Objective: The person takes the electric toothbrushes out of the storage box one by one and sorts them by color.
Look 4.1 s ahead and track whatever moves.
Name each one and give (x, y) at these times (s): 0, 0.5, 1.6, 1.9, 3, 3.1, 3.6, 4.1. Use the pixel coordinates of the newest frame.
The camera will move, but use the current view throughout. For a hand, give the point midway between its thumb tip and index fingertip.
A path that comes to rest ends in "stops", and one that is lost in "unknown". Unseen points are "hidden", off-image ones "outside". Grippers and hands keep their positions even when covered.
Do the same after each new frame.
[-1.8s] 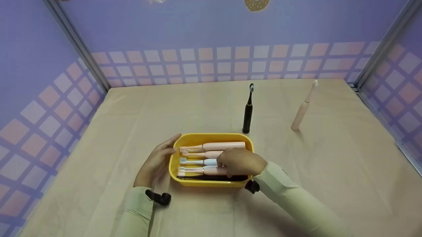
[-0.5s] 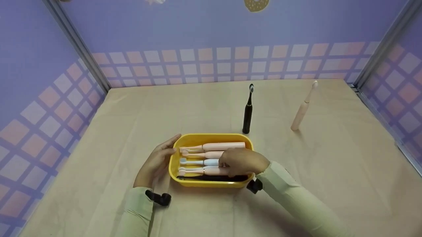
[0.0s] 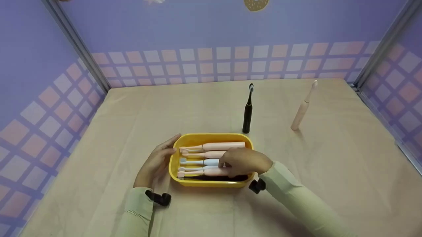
pink electric toothbrush: (212, 171) (213, 167) (214, 159) (216, 157) (224, 141) (225, 140) (237, 128) (253, 118)
right hand: (223, 169) (223, 165) (226, 163) (228, 159) (232, 148) (232, 145) (240, 135) (252, 125)

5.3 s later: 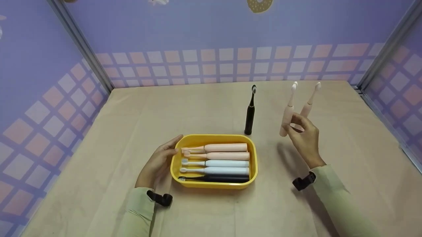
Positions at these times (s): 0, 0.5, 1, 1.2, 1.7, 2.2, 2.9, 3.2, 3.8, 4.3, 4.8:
pink electric toothbrush: (288, 113) (299, 113) (304, 115) (306, 115) (312, 114) stops
right hand: (283, 118) (294, 117) (298, 117) (301, 118) (305, 118) stops

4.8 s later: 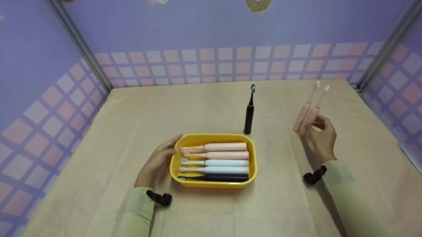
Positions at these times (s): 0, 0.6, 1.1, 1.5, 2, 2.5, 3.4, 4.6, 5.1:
right hand: (307, 117) (309, 116) (312, 115) (309, 113) (297, 115) (281, 116) (251, 117) (226, 136) (222, 140)

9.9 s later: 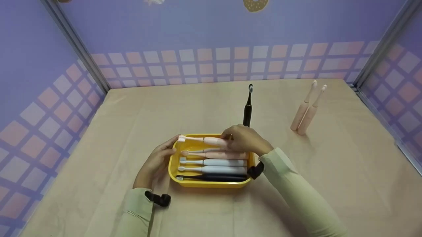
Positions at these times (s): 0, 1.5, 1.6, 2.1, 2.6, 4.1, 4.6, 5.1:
pink electric toothbrush: (213, 142) (224, 126) (227, 124) (238, 118) (254, 115) (288, 113) (301, 113) (310, 113)
right hand: (222, 140) (231, 131) (233, 130) (242, 125) (255, 121) (286, 119) (299, 117) (305, 118)

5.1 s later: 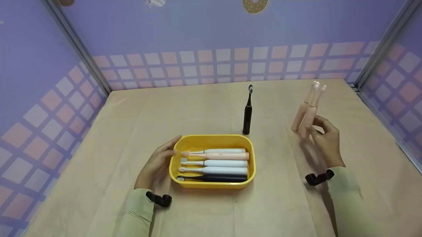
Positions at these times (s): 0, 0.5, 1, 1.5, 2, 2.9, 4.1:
pink electric toothbrush: (311, 114) (319, 113) (322, 115) stops
right hand: (305, 118) (312, 119) (316, 120) (314, 120) (314, 120) (315, 119) (326, 110)

